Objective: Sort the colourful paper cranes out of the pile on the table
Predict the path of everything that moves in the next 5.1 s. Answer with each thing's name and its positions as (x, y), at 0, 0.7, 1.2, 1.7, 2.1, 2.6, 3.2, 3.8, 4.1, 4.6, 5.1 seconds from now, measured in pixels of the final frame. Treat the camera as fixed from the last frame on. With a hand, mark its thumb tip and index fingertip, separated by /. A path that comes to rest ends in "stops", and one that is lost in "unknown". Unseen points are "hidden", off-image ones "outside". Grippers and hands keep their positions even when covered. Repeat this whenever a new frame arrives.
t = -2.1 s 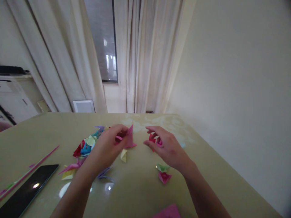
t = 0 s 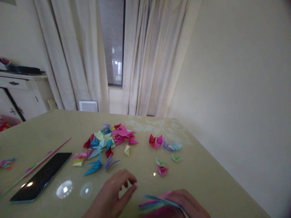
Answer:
stack of coloured paper planes: (160, 206) (164, 198) (166, 192) stops
purple paper crane: (110, 163) (135, 163) (168, 154) (166, 129) (181, 136) (183, 139) (185, 143) stops
yellow paper boat: (127, 150) (127, 150) (127, 150) (132, 149) (136, 148) (149, 139) (152, 143) (149, 162) (152, 164) stops
pink paper crane: (132, 140) (132, 140) (132, 140) (132, 140) hidden hidden hidden (133, 141) (147, 141) (154, 141) (164, 141)
left hand: (133, 182)/(134, 181) (132, 163)/(135, 165) (162, 155)/(164, 157) (129, 149)/(131, 147) (135, 150)/(137, 148) (151, 142)/(150, 139) (145, 139)/(146, 140) (133, 139)/(134, 140) (145, 139)/(147, 141) (148, 140)/(150, 141) (126, 137)/(128, 134)

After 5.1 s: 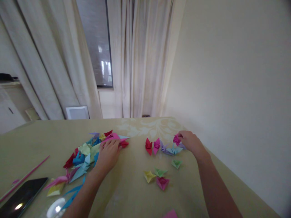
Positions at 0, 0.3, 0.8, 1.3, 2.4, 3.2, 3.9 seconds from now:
pink paper pinwheel: (114, 138) (123, 134) (148, 155) (150, 123) (155, 135) stops
pink paper crane: (161, 148) (168, 146) (177, 144) stops
pale green paper pinwheel: (94, 151) (94, 151) (94, 151) hidden (119, 136) (152, 121) (155, 131)
magenta paper crane: hidden hidden (111, 150) (111, 150) (111, 150) (117, 147) (137, 152)
left hand: (118, 146)/(120, 142) (121, 139)/(122, 128) (142, 150)/(151, 144) (94, 149)/(101, 146) (115, 134)/(111, 136) (117, 143)/(117, 138) (138, 153)/(138, 136)

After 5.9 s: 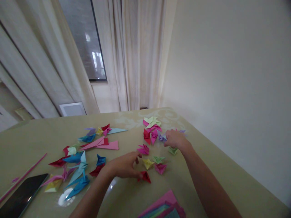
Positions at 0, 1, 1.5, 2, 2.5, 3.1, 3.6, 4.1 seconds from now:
red paper boat: (145, 177) (153, 172) (153, 172) (153, 172) hidden hidden hidden hidden
blue paper boat: (101, 160) (108, 161) (153, 192) (153, 192) (153, 192) (153, 192) (150, 172) hidden
dark red paper boat: (96, 171) (96, 171) (96, 171) (96, 171) (144, 171) (141, 170) (138, 171) (138, 171)
light pink paper plane: (110, 145) (110, 145) (110, 145) (110, 145) (115, 152) (115, 134) (113, 132) outside
left hand: (140, 176)/(142, 162) (108, 159)/(110, 156) (112, 161)/(112, 155) (128, 156)/(129, 157) (111, 152)/(114, 152) (118, 135)/(115, 138) (122, 133)/(121, 123) (171, 208)/(165, 196)
right hand: (164, 148)/(164, 144) (151, 140)/(152, 143) (149, 139)/(150, 142) (147, 141)/(150, 143) (151, 186)/(137, 168) (140, 184)/(138, 169) (151, 178)/(149, 175) (171, 182)/(174, 188)

